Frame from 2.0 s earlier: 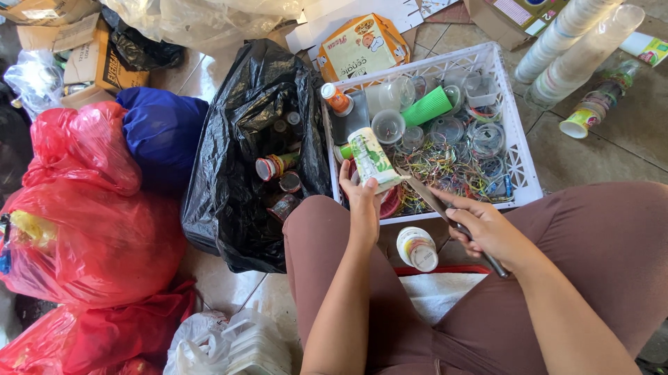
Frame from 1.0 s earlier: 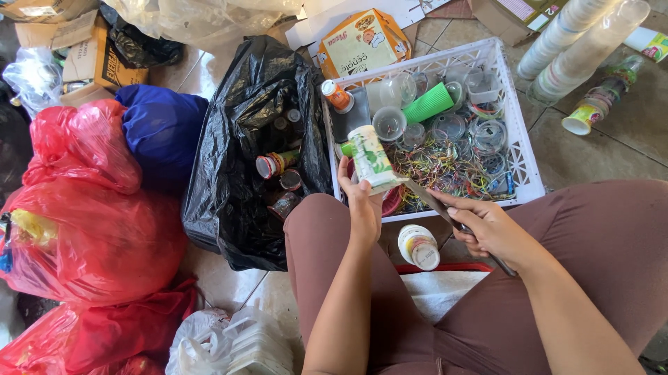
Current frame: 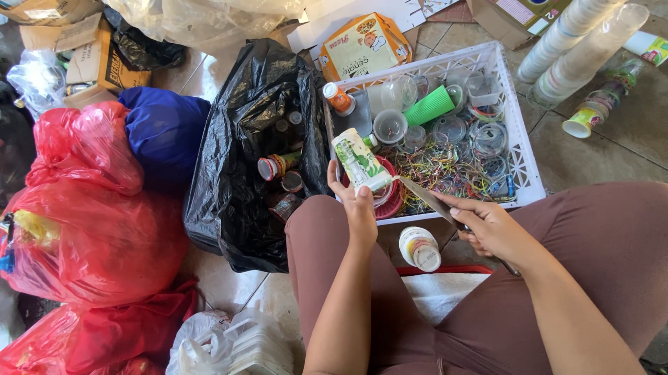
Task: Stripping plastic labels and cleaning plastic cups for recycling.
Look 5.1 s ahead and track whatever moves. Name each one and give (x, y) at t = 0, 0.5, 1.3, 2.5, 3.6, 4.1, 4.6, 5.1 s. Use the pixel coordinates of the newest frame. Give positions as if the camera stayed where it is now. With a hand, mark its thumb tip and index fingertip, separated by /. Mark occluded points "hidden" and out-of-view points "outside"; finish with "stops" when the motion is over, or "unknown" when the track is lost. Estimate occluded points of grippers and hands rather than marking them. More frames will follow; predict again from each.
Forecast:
white and green printed plastic cup: (361, 162) (369, 163) (375, 163) (373, 163) (375, 166) (366, 167) stops
left hand: (362, 187)/(331, 163) (365, 188)/(338, 158) (378, 188)/(343, 158) (393, 183)/(350, 158) (369, 191)/(352, 153) (363, 181)/(339, 159) (369, 182)/(337, 161) (371, 181)/(330, 162)

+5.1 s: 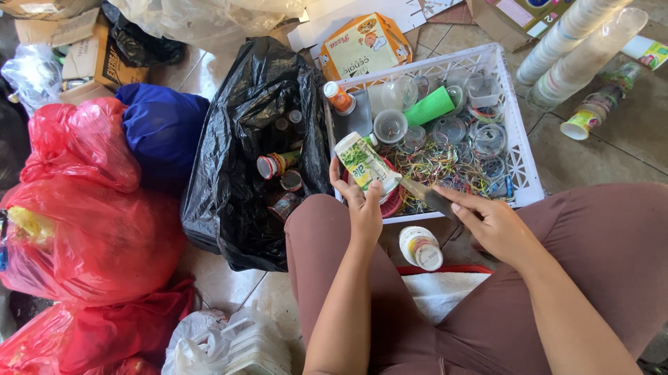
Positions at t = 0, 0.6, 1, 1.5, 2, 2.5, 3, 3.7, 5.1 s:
white and green printed plastic cup: (366, 167) (367, 167) (366, 166) (376, 169) (376, 169) (382, 171) (377, 172) (384, 175) (408, 180)
left hand: (372, 181)/(331, 161) (380, 177)/(336, 160) (381, 172)/(332, 157) (394, 184)/(360, 153) (374, 182)/(357, 155) (379, 173)/(351, 154) (379, 174)/(348, 155) (389, 177)/(348, 160) (406, 192)/(371, 168)
right hand: (459, 211)/(438, 193) (457, 206)/(439, 190) (457, 211)/(440, 194) (466, 210)/(448, 194) (469, 215)/(447, 195) (460, 210)/(443, 192) (462, 213)/(444, 196) (453, 207)/(437, 192) (455, 195)/(448, 177)

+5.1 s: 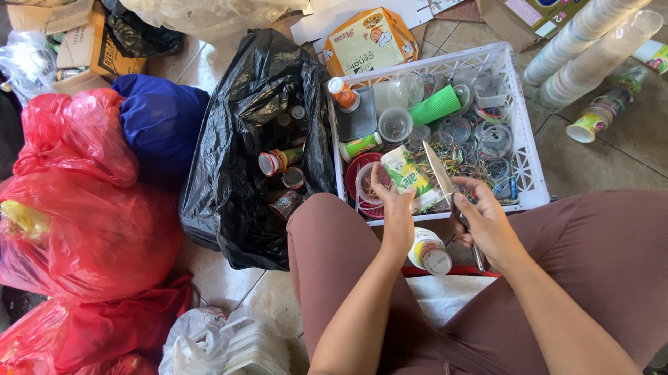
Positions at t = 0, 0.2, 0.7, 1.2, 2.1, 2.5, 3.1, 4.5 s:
white and green printed plastic cup: (411, 179) (412, 181) (414, 187) (394, 185) (410, 186) (394, 183) (404, 179) (401, 173)
kitchen knife with dark handle: (455, 204) (460, 205) (460, 215) (456, 218) (458, 210) (455, 215) stops
left hand: (409, 192)/(374, 167) (417, 189)/(379, 166) (426, 196)/(384, 163) (409, 191)/(362, 170) (410, 191)/(376, 168) (402, 185)/(359, 173) (394, 181)/(381, 169) (401, 181)/(376, 158)
right hand: (459, 195)/(452, 177) (464, 196)/(460, 177) (459, 206)/(449, 183) (456, 213)/(451, 184) (461, 207)/(459, 179) (456, 211)/(456, 182) stops

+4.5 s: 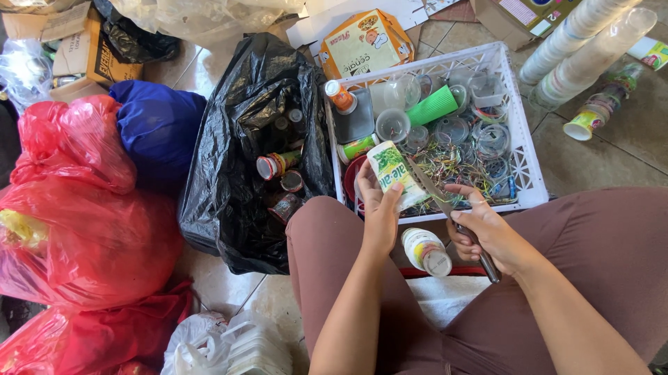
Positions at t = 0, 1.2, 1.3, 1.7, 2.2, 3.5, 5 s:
white and green printed plastic cup: (398, 175) (386, 180) (390, 181) (414, 183) (418, 186) (403, 184) (401, 195)
kitchen knife with dark handle: (454, 220) (450, 219) (450, 218) (460, 211) (463, 215) (456, 218) (469, 202)
left hand: (398, 183)/(373, 160) (386, 190)/(342, 171) (389, 191)/(348, 171) (411, 195)/(370, 165) (420, 196)/(381, 167) (413, 188)/(363, 169) (390, 183)/(405, 188)
right hand: (454, 214)/(445, 187) (449, 214)/(448, 182) (451, 212)/(450, 182) (462, 205)/(458, 178) (461, 206)/(452, 180) (454, 211)/(455, 180) (487, 198)/(490, 189)

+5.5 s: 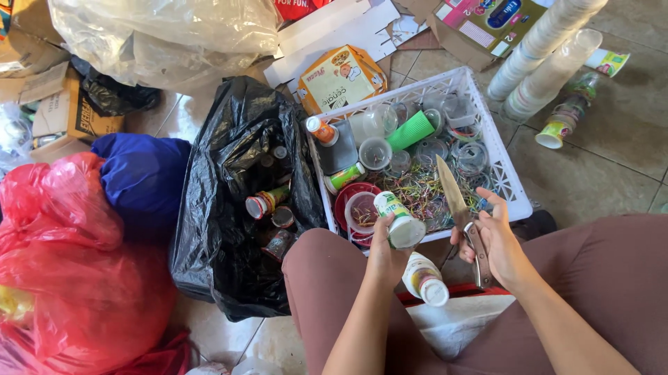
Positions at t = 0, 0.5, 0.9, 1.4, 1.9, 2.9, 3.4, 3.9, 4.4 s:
white and green printed plastic cup: (398, 219) (428, 220) (443, 229) (428, 226) (431, 284) (423, 276) (429, 275) (426, 273) (444, 276)
kitchen knife with dark handle: (463, 221) (477, 250) (487, 263) (494, 254) (479, 298) (476, 284) (482, 280) (479, 277) (499, 243)
left hand: (387, 212)/(399, 211) (428, 227)/(399, 204) (445, 247)/(413, 203) (445, 247)/(429, 222) (449, 316)/(389, 273) (444, 294)/(376, 252) (448, 292)/(386, 254) (446, 288)/(384, 251) (462, 292)/(399, 248)
right hand: (481, 210)/(478, 188) (485, 239)/(472, 220) (499, 248)/(477, 235) (508, 261)/(508, 254) (480, 310)/(483, 297) (472, 297)/(477, 285) (472, 295)/(478, 281) (472, 293)/(477, 277) (502, 264)/(502, 251)

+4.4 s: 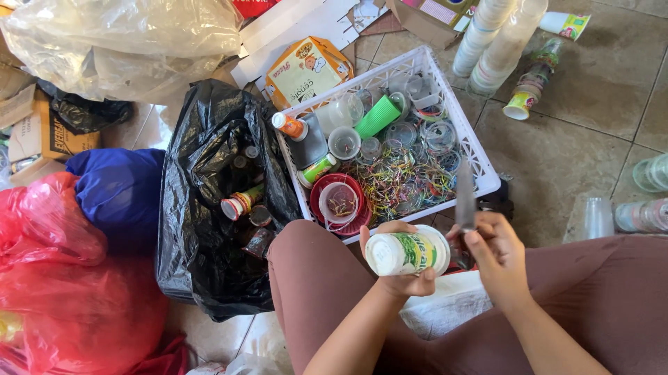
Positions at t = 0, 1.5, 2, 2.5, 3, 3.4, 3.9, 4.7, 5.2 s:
white and green printed plastic cup: (407, 253) (424, 237) (418, 238) (410, 207) (435, 213) (438, 208) (438, 210) (450, 210) (446, 217)
kitchen knife with dark handle: (466, 217) (467, 208) (478, 194) (487, 199) (475, 203) (480, 195) (480, 199) (506, 204) (494, 208)
left hand: (427, 267)/(361, 230) (440, 253)/(424, 214) (435, 245)/(416, 215) (423, 228)/(378, 177) (424, 241)/(406, 180) (302, 201)/(277, 191) (301, 199)/(273, 196) (302, 217)/(291, 224) (416, 266)/(393, 189)
right hand: (469, 237)/(469, 224) (451, 218)/(459, 199) (454, 214)/(484, 186) (458, 210)/(516, 163) (445, 220)/(505, 171) (451, 211)/(505, 167) (451, 214)/(502, 171) (472, 216)/(525, 179) (500, 211)/(482, 177)

